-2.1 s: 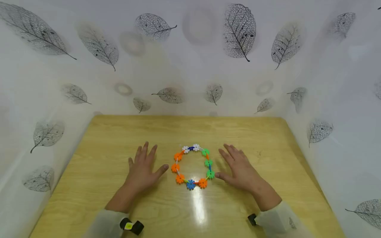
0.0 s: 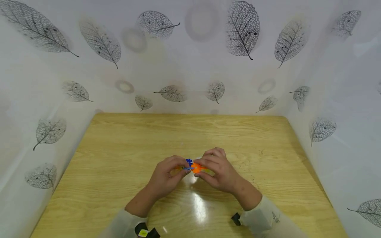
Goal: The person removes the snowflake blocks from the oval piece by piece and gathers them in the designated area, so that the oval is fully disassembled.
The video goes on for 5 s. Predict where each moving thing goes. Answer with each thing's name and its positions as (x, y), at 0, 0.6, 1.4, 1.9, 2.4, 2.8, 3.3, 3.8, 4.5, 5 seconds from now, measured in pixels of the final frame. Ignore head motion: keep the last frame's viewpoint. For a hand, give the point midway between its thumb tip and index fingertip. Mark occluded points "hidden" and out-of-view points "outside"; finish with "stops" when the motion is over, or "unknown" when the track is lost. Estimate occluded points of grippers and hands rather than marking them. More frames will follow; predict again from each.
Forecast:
multicolored snowflake block ring: (192, 165) (190, 163) (192, 171) (193, 173) (195, 173) (193, 173) (193, 171) (196, 169) stops
orange snowflake block: (197, 168) (204, 163) (202, 167) (202, 168) (201, 170) (200, 170) (197, 168) (186, 159) (160, 152) (155, 151)
left hand: (189, 170) (182, 169) (194, 188) (193, 183) (197, 173) (196, 172) (194, 171) (183, 164) (155, 154) (151, 152)
right hand: (194, 170) (200, 165) (199, 169) (200, 170) (199, 171) (200, 171) (205, 171) (213, 166) stops

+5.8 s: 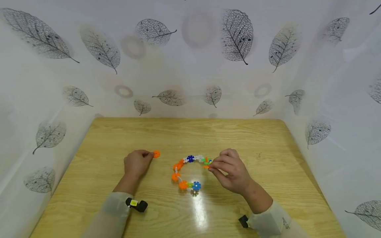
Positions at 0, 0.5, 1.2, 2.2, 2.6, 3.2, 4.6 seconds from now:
orange snowflake block: (207, 167) (206, 167) (205, 168) (201, 172) (199, 171) (197, 170) (156, 150)
left hand: (151, 154) (156, 154) (182, 164) (197, 173) (197, 172) (195, 171) (153, 149)
right hand: (209, 170) (208, 170) (207, 171) (204, 175) (201, 174) (201, 173) (207, 171)

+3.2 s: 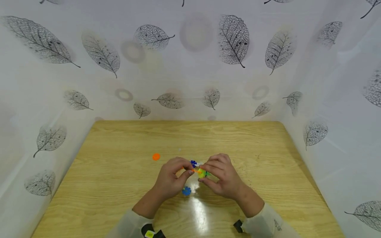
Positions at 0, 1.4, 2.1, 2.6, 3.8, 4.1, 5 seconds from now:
orange snowflake block: (195, 171) (155, 151) (147, 155) stops
left hand: (193, 172) (152, 151) (143, 153) (144, 155) (144, 156) (146, 156) (174, 163)

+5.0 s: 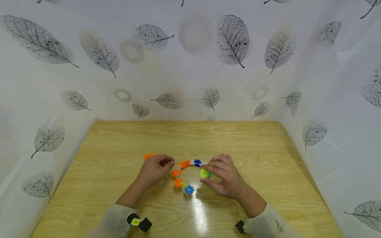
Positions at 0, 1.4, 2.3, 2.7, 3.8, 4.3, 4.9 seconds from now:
yellow-green snowflake block: (204, 174) (201, 176) (199, 174) (198, 172) (172, 163) (162, 162) (147, 158)
left hand: (174, 163) (198, 178) (195, 175) (194, 175) (169, 165) (158, 161) (143, 158)
right hand: (201, 175) (198, 177) (202, 177) (202, 177) (209, 175) stops

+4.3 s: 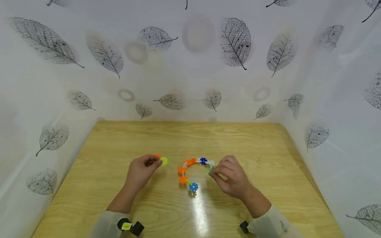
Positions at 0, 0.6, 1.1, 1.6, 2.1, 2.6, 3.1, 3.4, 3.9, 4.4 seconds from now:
yellow-green snowflake block: (164, 161) (149, 158) (141, 157) stops
left hand: (160, 161) (145, 158) (137, 156) (137, 156) (138, 156) (137, 157) (137, 157) (141, 158) (158, 160) (178, 165)

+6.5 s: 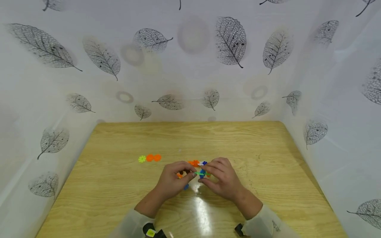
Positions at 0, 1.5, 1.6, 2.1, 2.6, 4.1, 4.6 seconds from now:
green snowflake block: (199, 173) (175, 161) (172, 160) (159, 158) (145, 156) (135, 158) (136, 159)
left hand: (195, 175) (170, 163) (169, 162) (156, 158) (141, 156) (130, 157) (130, 158)

